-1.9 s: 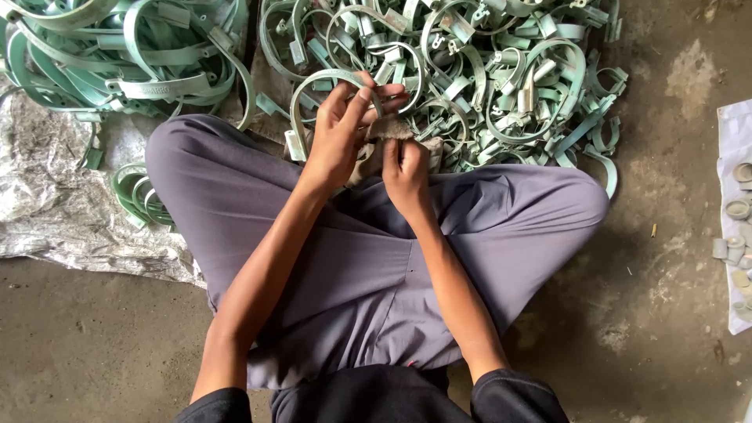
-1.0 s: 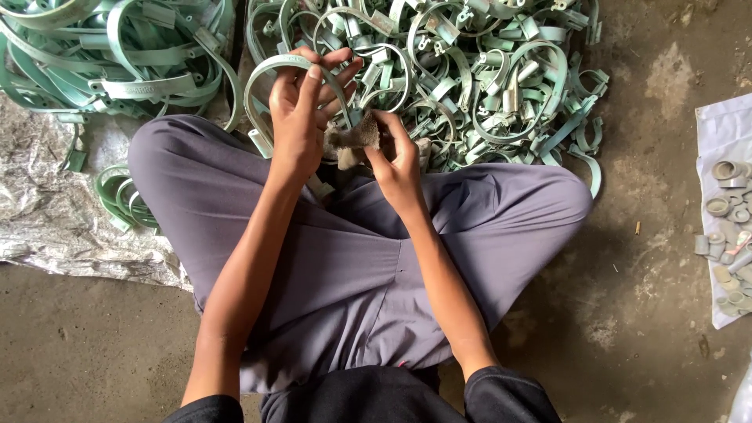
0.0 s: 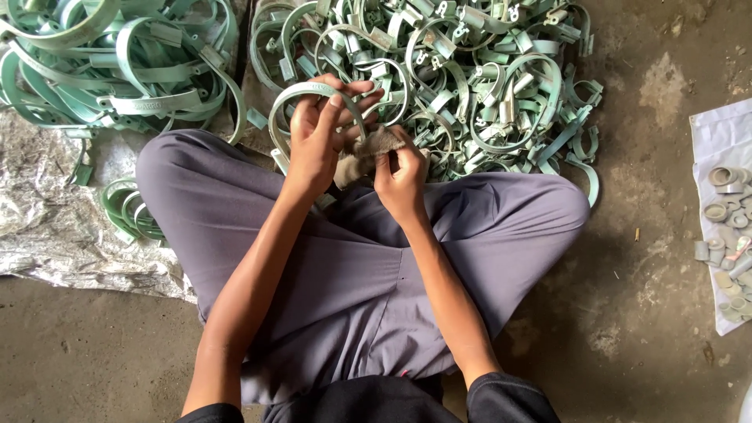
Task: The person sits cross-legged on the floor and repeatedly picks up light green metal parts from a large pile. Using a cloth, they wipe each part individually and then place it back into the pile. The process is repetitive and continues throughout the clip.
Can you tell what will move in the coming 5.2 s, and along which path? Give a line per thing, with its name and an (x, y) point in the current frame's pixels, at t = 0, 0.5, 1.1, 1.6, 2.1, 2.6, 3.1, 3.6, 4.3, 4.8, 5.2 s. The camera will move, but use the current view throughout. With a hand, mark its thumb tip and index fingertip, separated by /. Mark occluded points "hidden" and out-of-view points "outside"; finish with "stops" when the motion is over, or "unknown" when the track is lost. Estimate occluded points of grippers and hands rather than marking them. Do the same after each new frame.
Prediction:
light green curved clamp: (310, 88) (291, 77) (329, 97) (356, 101) (326, 86) (359, 93) (350, 95) (354, 95) (366, 99) (404, 93) (420, 88)
brown wiping cloth: (367, 153) (393, 139) (407, 136) (376, 146) (393, 138) (396, 150) (377, 149) (370, 160) (388, 149) (414, 137) (406, 134)
left hand: (337, 96)/(343, 89) (291, 82)/(303, 51) (323, 100)/(338, 63) (351, 110)/(370, 82) (318, 93)/(337, 62) (356, 117)/(374, 92) (346, 111)/(366, 89) (351, 112)/(368, 91) (360, 118)/(377, 96) (398, 158)/(390, 148) (408, 161)/(394, 139)
right hand: (381, 142)/(374, 137) (419, 143)/(417, 118) (419, 141)/(425, 113) (370, 140)/(362, 127) (407, 142)/(399, 111) (363, 152)/(363, 156) (384, 140)/(375, 120) (377, 142)/(364, 138) (356, 156)/(354, 144) (425, 126)/(413, 134) (417, 126)/(416, 128)

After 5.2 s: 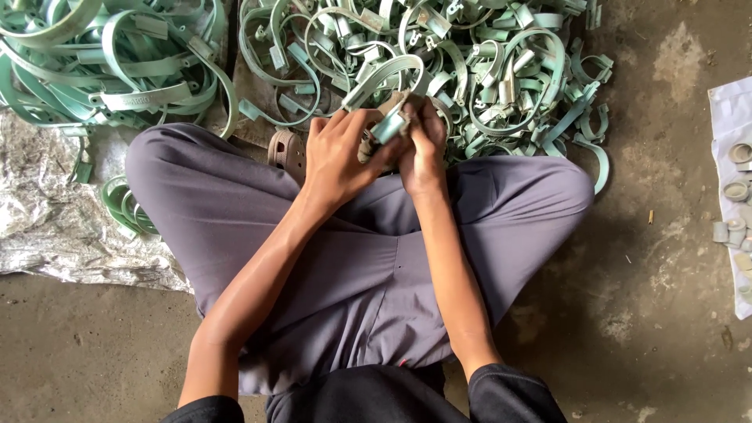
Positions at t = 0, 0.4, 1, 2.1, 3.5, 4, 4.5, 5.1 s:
light green curved clamp: (405, 65) (415, 63) (421, 41) (428, 47) (431, 63) (432, 64) (419, 74) (424, 72)
brown wiping cloth: (394, 115) (394, 114) (391, 105) (408, 116) (400, 106) (423, 115) (399, 125) (411, 122)
left hand: (396, 143)/(380, 121) (395, 142)/(384, 128) (395, 144)/(382, 127) (405, 158)/(397, 139) (400, 151)/(386, 140) (409, 164)/(401, 142) (410, 162)/(389, 158) (401, 155)/(384, 152)
right hand: (405, 106)/(405, 109) (412, 106)/(407, 97) (404, 112)/(401, 100) (427, 104)/(418, 107) (399, 112)/(406, 94) (455, 98)/(443, 92) (435, 107)/(418, 107) (444, 102)/(427, 98)

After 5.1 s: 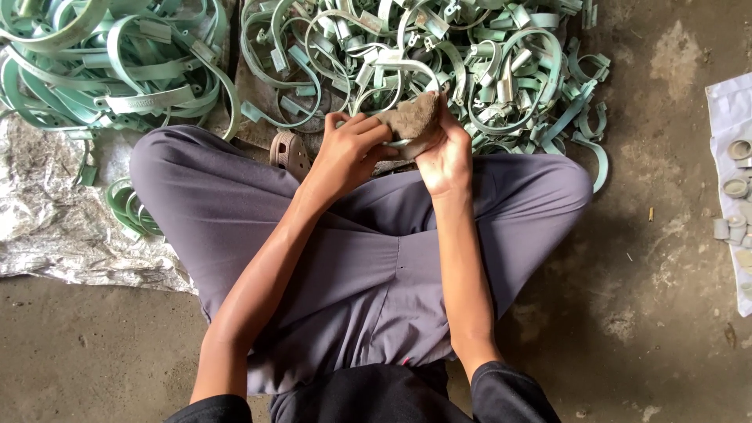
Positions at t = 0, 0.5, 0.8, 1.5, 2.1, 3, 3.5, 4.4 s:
light green curved clamp: (423, 71) (426, 80) (431, 86) (365, 74) (389, 116) (397, 118) (420, 121) (424, 120)
brown wiping cloth: (411, 120) (404, 117) (412, 135) (396, 121) (381, 135) (381, 111) (413, 103) (409, 105)
left hand: (402, 152)/(384, 149) (401, 149)/(389, 148) (400, 157)/(388, 156) (328, 100)/(340, 108) (349, 121)/(352, 126) (351, 128)/(352, 137) (374, 134)/(379, 128) (386, 151)/(362, 147)
right hand: (443, 100)/(427, 97) (430, 108)/(420, 104) (449, 104)/(429, 108) (448, 104)/(422, 97) (443, 105)/(405, 88) (447, 123)/(397, 98) (473, 109)/(443, 81) (484, 109)/(443, 89)

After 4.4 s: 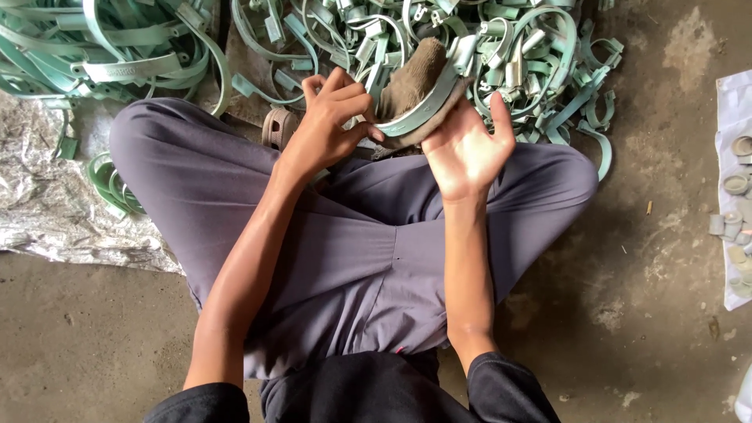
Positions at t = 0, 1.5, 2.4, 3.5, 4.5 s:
light green curved clamp: (431, 103) (440, 87) (411, 76) (339, 94) (312, 93)
brown wiping cloth: (416, 86) (421, 107) (468, 82) (366, 99) (331, 148)
left hand: (389, 135)/(364, 130) (402, 127)/(378, 116) (384, 124)/(362, 123) (318, 70)/(328, 97) (318, 53)/(303, 94)
right hand: (498, 93)/(454, 69) (495, 103)/(450, 68) (503, 96)/(515, 63) (386, 114)/(389, 74) (345, 162)/(333, 125)

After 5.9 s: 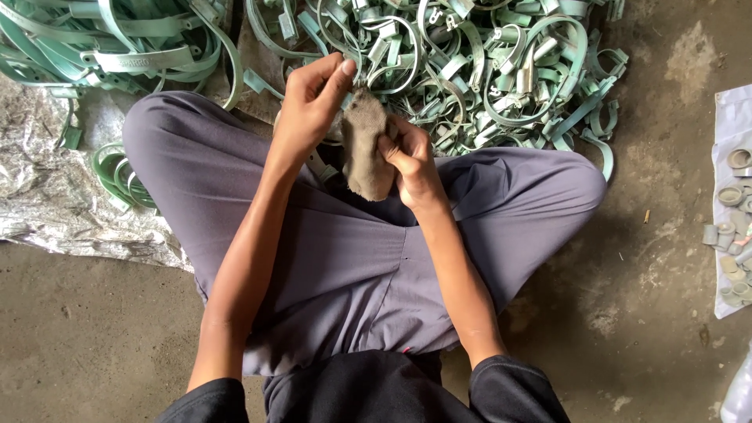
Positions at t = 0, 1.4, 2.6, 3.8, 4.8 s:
light green curved clamp: (348, 101) (339, 100) (311, 118) (346, 75) (364, 67)
brown wiping cloth: (367, 146) (439, 124) (358, 142) (414, 129) (393, 133)
left hand: (353, 65)/(330, 99) (294, 40)/(300, 80) (292, 49)/(287, 80) (300, 35)/(302, 71) (321, 45)/(325, 89)
right hand: (378, 140)/(367, 122) (464, 131)/(459, 93) (387, 149)/(366, 153) (443, 150)/(422, 132) (397, 116)/(412, 133)

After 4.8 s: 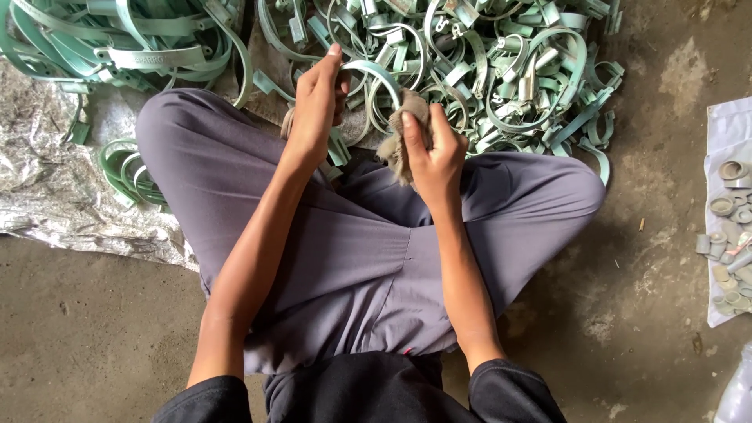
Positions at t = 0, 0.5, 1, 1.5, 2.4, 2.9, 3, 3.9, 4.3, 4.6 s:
light green curved clamp: (376, 71) (366, 59) (383, 74) (378, 75) (384, 75) (365, 64) (368, 63) (371, 70) (368, 63) (385, 76)
brown wiping cloth: (402, 135) (393, 136) (396, 149) (394, 149) (396, 146) (394, 137) (394, 138) (394, 140) (396, 137) (397, 151)
left hand: (336, 49)/(338, 91) (320, 39)/(320, 79) (352, 53)/(331, 93) (341, 54)/(337, 90) (346, 55)/(341, 92) (325, 43)/(318, 85) (328, 46)/(318, 85) (326, 52)/(332, 89) (319, 41)/(321, 85) (344, 61)/(350, 91)
right hand: (407, 118)/(420, 135) (393, 131)/(391, 125) (409, 121)/(399, 130) (403, 122)/(395, 116) (411, 116)/(412, 144) (395, 132)/(405, 100) (398, 129)/(404, 108) (395, 125)/(395, 132) (398, 128)/(397, 119) (412, 121)/(400, 124)

